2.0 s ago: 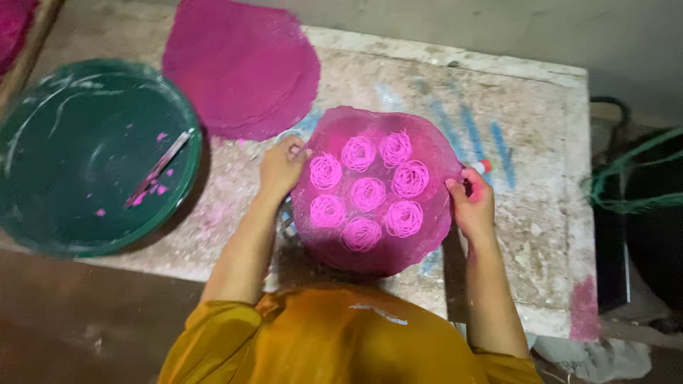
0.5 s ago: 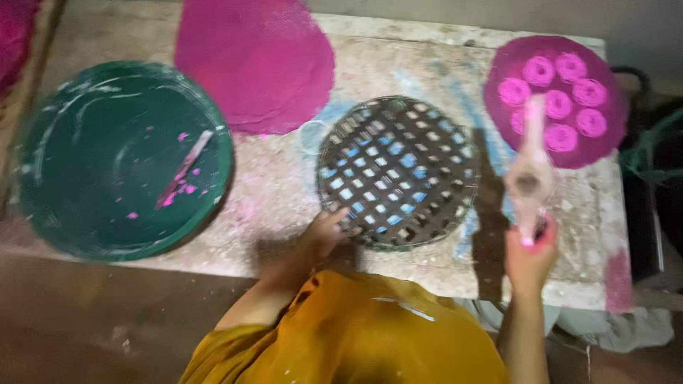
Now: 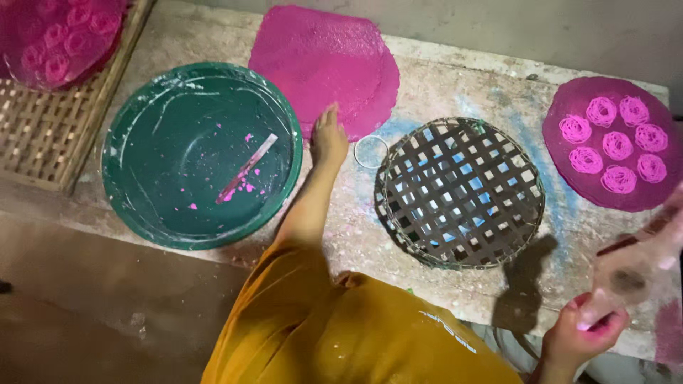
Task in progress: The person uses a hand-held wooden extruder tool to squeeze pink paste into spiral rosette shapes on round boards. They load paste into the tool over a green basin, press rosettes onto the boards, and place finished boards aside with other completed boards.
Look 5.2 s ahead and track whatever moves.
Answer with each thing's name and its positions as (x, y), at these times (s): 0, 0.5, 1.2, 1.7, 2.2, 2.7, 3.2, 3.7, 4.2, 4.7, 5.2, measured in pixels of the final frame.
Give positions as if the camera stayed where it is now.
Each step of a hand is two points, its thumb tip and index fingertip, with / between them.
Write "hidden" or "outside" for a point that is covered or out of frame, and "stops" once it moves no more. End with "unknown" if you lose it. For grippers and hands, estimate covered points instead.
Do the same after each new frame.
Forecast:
round pink mesh sheet: (323, 73) (324, 64) (456, 186) (464, 171) stops
wooden hand extruder: (630, 277) (628, 307) (640, 318) (486, 223) (464, 211) (468, 202) (480, 190) (340, 296) (123, 224) (125, 169) (143, 150)
flat wooden scraper stick: (246, 169) (246, 169) (246, 169) (246, 169) (246, 169) (246, 169) (246, 169) (246, 169) (246, 169) (253, 157) (261, 143)
left hand: (345, 120)/(336, 94) (350, 80)/(348, 77) (504, 248)/(509, 238) (412, 148)/(429, 167) (400, 148)/(403, 167) (401, 140)/(410, 156) (421, 182)/(427, 174) (357, 303)/(392, 282) (92, 233)/(120, 212) (142, 194)/(142, 191) (159, 180)/(159, 170)
right hand: (571, 305)/(592, 305) (558, 319)/(593, 318) (567, 338)/(588, 320) (517, 240)/(501, 270) (489, 227)/(494, 244) (496, 219)/(502, 234) (502, 210)/(501, 227) (395, 320)/(406, 257) (244, 248)/(253, 217) (218, 138)/(201, 125) (267, 132)/(264, 130)

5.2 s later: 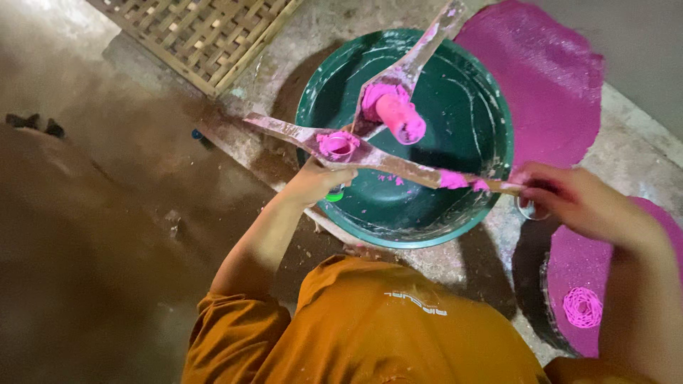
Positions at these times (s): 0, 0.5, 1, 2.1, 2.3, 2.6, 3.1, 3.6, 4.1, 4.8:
wooden hand extruder: (354, 133) (370, 150) (365, 135) (359, 143) (358, 128) (376, 110) (404, 120) (378, 140) (398, 133) (393, 137)
flat wooden scraper stick: (475, 183) (468, 171) (462, 161) (445, 115) (451, 112) (419, 128) (421, 105) (458, 120) (442, 87) (418, 145)
left hand: (357, 173)/(357, 159) (359, 187)/(368, 168) (357, 175)/(364, 167) (344, 182)/(353, 168) (360, 175)/(367, 163) (398, 155)/(396, 146) (421, 168)/(421, 112) (377, 158)/(375, 100) (409, 152)/(386, 87) (387, 153)/(395, 113)
right hand: (521, 196)/(511, 187) (495, 193)/(480, 170) (500, 191)/(499, 165) (518, 156)/(502, 126) (501, 163)/(493, 134) (440, 167)/(445, 140) (430, 151)/(426, 142) (504, 155)/(478, 146) (477, 145)/(484, 119) (449, 178)/(444, 162)

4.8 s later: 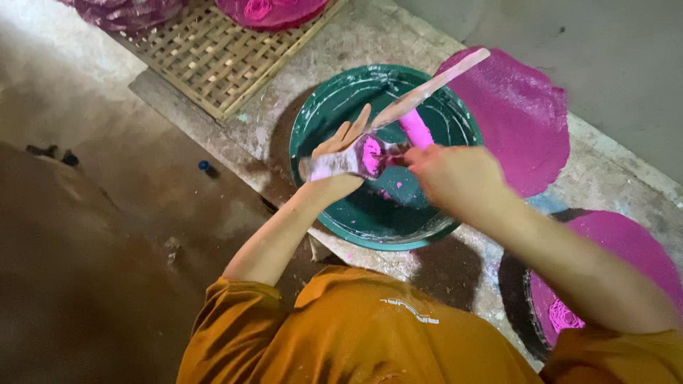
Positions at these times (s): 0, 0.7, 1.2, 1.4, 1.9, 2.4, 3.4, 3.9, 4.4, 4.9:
wooden hand extruder: (371, 147) (305, 139) (304, 134) (330, 139) (376, 157) (375, 161) (374, 168) (376, 179) (389, 188) (495, 248)
flat wooden scraper stick: (397, 158) (364, 173) stops
left hand: (367, 161)/(372, 126) (321, 145)/(306, 126) (319, 138)/(294, 106) (347, 145)/(315, 108) (378, 163)/(367, 133) (377, 166)/(353, 118) (381, 181)/(374, 149) (386, 206)/(387, 179) (402, 206)/(394, 170) (496, 269)/(499, 236)
right hand: (416, 175)/(412, 162) (355, 185)/(345, 160) (344, 193)/(333, 191) (392, 174)/(364, 151) (407, 201)/(379, 159) (401, 209)/(386, 171) (410, 219)/(370, 187) (501, 210)/(489, 182) (512, 276)/(495, 241) (646, 373)/outside

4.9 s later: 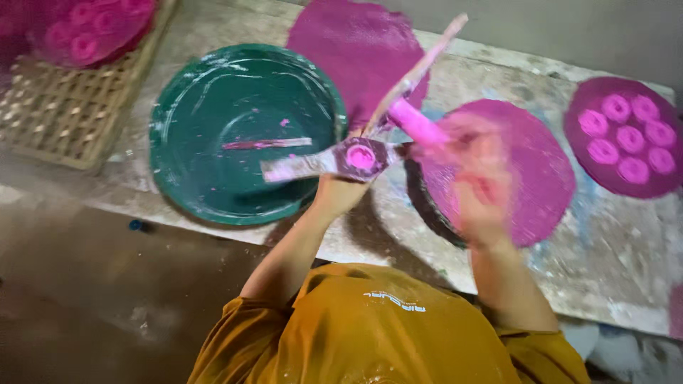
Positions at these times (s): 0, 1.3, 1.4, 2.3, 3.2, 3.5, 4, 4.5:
wooden hand extruder: (365, 149) (524, 144) (519, 144) (495, 143) (520, 136) (516, 114) (506, 103) (509, 96)
left hand: (374, 167)/(363, 137) (439, 65)/(501, 56) (435, 72)/(476, 77) (422, 82)/(441, 99) (447, 144)/(446, 127) (444, 48)/(465, 65) (436, 53)/(450, 69) (444, 46)/(461, 57)
right hand: (458, 174)/(443, 176) (567, 169)/(534, 206) (553, 161)/(534, 203) (520, 162)/(524, 193) (545, 155)/(535, 178) (538, 130)/(534, 165) (528, 118)/(531, 140) (532, 111)/(531, 128)

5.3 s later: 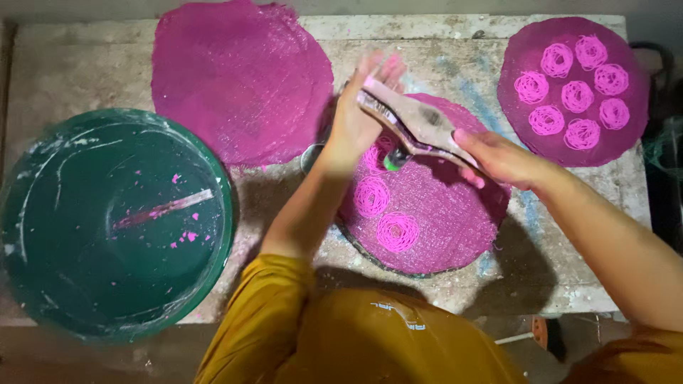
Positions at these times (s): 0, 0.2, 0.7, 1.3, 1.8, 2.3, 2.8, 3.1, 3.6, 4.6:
wooden hand extruder: (423, 126) (435, 96) (431, 87) (435, 110) (494, 91) (365, 362) (269, 316) (257, 315) (183, 233) (116, 258)
pink paste rosette: hidden hidden (408, 129) (408, 129) (408, 129) (408, 129) (408, 129) (405, 126) (398, 121) (211, 205)
left hand: (363, 67)/(378, 66) (362, 28)/(374, 53) (365, 21)/(373, 46) (350, 63)/(399, 77) (443, 120)/(431, 65) (370, 368)/(394, 319) (230, 371)/(288, 307) (232, 342)/(273, 318) (211, 258)/(219, 250) (125, 259)/(84, 253)
right hand: (460, 134)/(463, 173) (468, 110)/(473, 135) (461, 99)/(468, 112) (468, 123)/(470, 146) (507, 133)/(499, 127) (428, 369)/(432, 315) (371, 238)/(361, 222) (312, 244)/(287, 243) (398, 135)/(386, 109) (266, 205)/(219, 195)

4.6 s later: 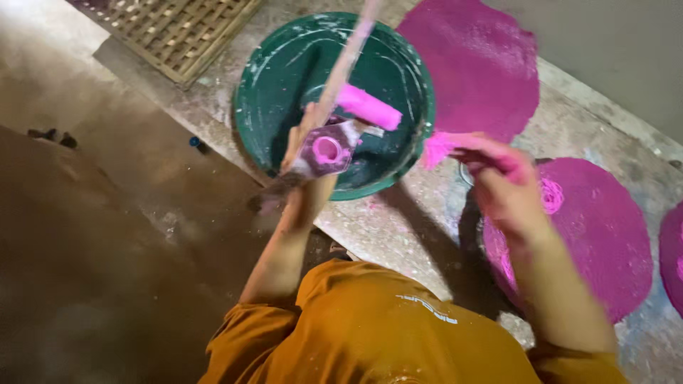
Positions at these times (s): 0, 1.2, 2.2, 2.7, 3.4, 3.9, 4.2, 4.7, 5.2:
wooden hand extruder: (329, 139) (281, 112) (299, 126) (309, 140) (315, 138) (317, 130) (320, 122) (326, 117) (327, 114)
flat wooden scraper stick: (368, 129) (366, 78) (355, 103) (362, 116) (356, 115) (362, 95) (350, 105) (310, 127) (315, 147)
left hand: (330, 144)/(318, 120) (290, 142)/(297, 138) (293, 167)/(305, 160) (288, 178)/(303, 174) (297, 175)/(310, 168) (326, 160)/(295, 89) (330, 153)/(298, 85) (330, 137)/(326, 102) (337, 159)/(343, 153)
right hand: (478, 178)/(459, 147) (394, 112)/(386, 97) (388, 127)/(384, 99) (400, 129)/(386, 104) (402, 138)/(396, 113) (407, 131)/(409, 107) (391, 131)/(389, 108) (365, 151)/(345, 125) (372, 149)/(369, 103)

